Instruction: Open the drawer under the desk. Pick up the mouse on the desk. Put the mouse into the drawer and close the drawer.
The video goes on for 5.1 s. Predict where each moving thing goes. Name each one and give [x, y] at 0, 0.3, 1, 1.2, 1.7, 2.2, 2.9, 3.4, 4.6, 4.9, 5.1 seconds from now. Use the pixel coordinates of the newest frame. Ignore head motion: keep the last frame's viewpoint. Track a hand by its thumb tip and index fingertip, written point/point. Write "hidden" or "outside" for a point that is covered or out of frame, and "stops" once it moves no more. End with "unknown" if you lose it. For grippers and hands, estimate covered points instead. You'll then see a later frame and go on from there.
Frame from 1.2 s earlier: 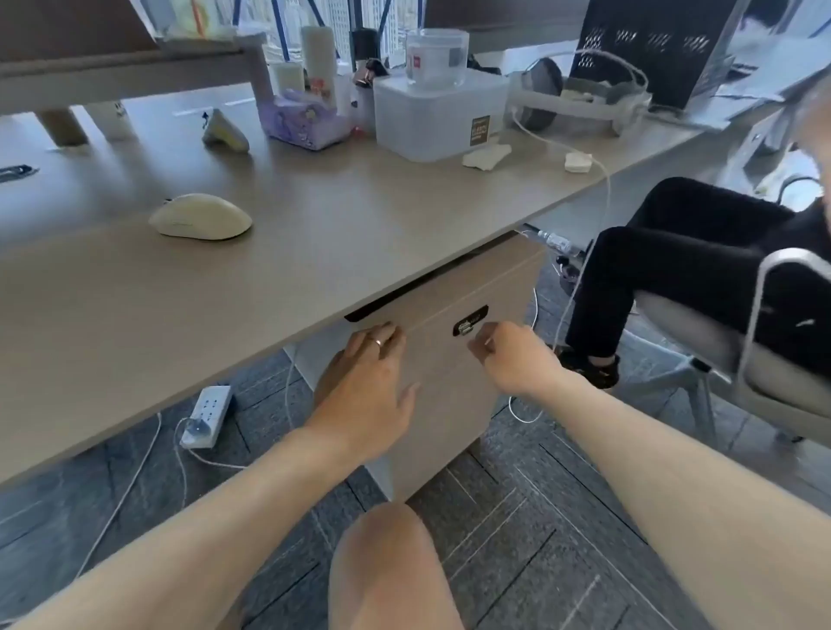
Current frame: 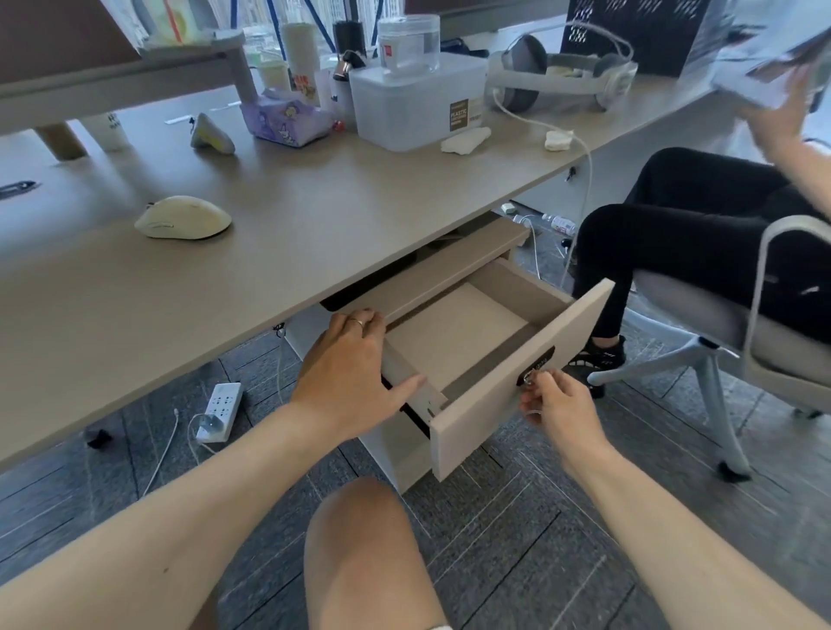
light wooden drawer: [487, 357] [502, 366] [491, 380] stops
cream computer mouse: [183, 218] [183, 218] [183, 218] [183, 218] [183, 218] [167, 218] [183, 215] [299, 175] [477, 338] [471, 347] [473, 348]
left hand: [425, 371]/[380, 309] [451, 396]/[376, 312] [448, 361]/[387, 327] [376, 272]/[346, 226] [73, 301]/[24, 264] [62, 298]/[37, 270] [62, 298]/[35, 271] [315, 308]/[280, 253] [436, 373]/[381, 307] stops
right hand: [539, 378]/[528, 390] [561, 396]/[552, 412] [551, 390]/[561, 420] [516, 333]/[551, 354] [219, 249]/[250, 239] [147, 245]/[155, 198] [164, 234]/[151, 194] [283, 196]/[268, 123] [466, 346]/[470, 306] [462, 354]/[462, 315] [462, 359]/[467, 320]

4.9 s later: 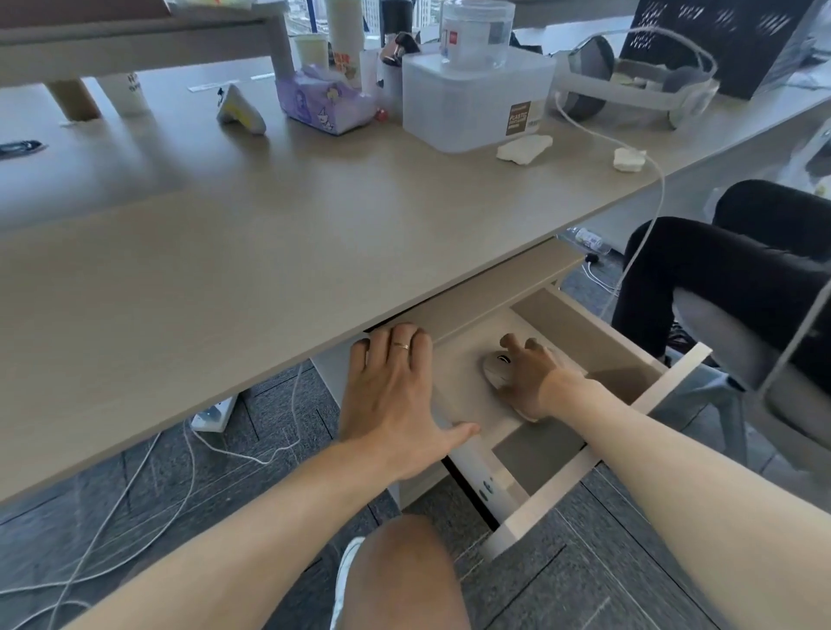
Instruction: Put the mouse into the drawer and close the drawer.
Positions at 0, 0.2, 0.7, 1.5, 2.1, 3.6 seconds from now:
light wooden drawer: [545, 429] [545, 429] [545, 429] [545, 429] [544, 408] [485, 335]
left hand: [485, 420]/[422, 339] [487, 422]/[425, 339] [484, 422]/[420, 338] [483, 423]/[420, 335] [496, 442]/[421, 329] [388, 380]/[416, 353]
right hand: [501, 388]/[502, 343] [500, 395]/[507, 349] [527, 405]/[518, 351] [548, 388]/[574, 325] [591, 420]/[618, 395] [480, 338]/[509, 307]

